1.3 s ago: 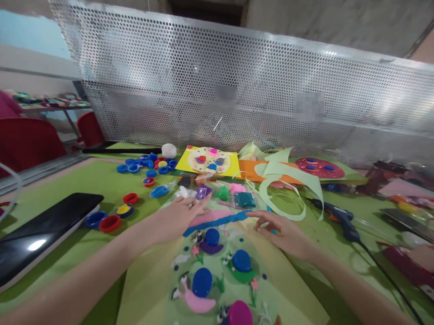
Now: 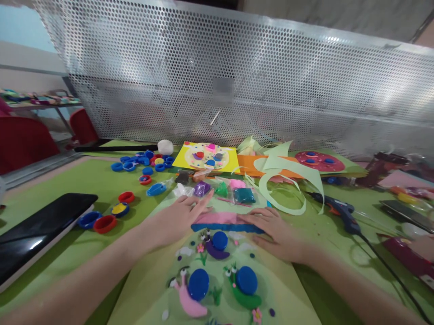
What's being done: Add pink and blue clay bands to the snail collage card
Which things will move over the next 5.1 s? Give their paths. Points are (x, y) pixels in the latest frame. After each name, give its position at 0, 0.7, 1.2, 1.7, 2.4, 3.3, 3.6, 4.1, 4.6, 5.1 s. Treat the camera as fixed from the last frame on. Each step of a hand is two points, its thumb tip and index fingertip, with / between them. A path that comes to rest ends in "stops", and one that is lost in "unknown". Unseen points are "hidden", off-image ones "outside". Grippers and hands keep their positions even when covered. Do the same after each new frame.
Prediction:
left hand: (182, 214)/(212, 193) (185, 212)/(212, 192) (181, 215)/(212, 191) (179, 214)/(211, 191) (177, 209)/(209, 188) (174, 212)/(208, 188) (171, 215)/(207, 189) (176, 210)/(208, 188) (173, 213)/(209, 191) (171, 215)/(210, 194)

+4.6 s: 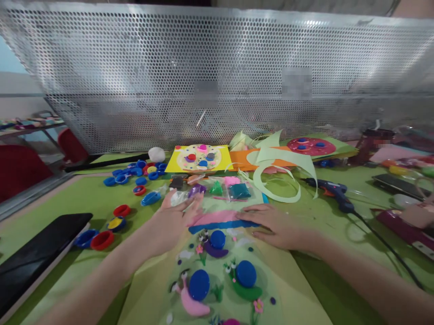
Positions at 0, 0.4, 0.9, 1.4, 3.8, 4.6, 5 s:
left hand: (170, 219)/(202, 193) (168, 221)/(203, 195) (158, 218)/(190, 199) unknown

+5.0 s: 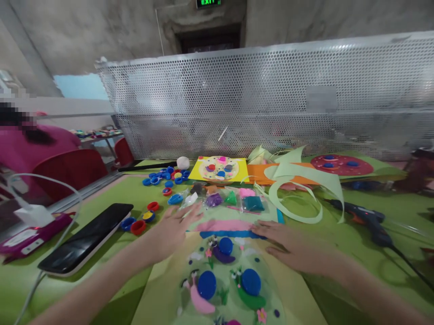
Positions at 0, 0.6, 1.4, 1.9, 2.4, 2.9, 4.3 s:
left hand: (179, 231)/(203, 207) (181, 222)/(193, 193) (175, 229)/(199, 205) (173, 230)/(204, 205) (174, 224)/(203, 204) (161, 227)/(193, 209) (192, 229)/(222, 211)
right hand: (267, 248)/(251, 230) (266, 246)/(250, 229) (266, 246)/(250, 230) (265, 246)/(250, 230) (267, 246)/(251, 230) (267, 246)/(250, 229) (255, 230)/(239, 210)

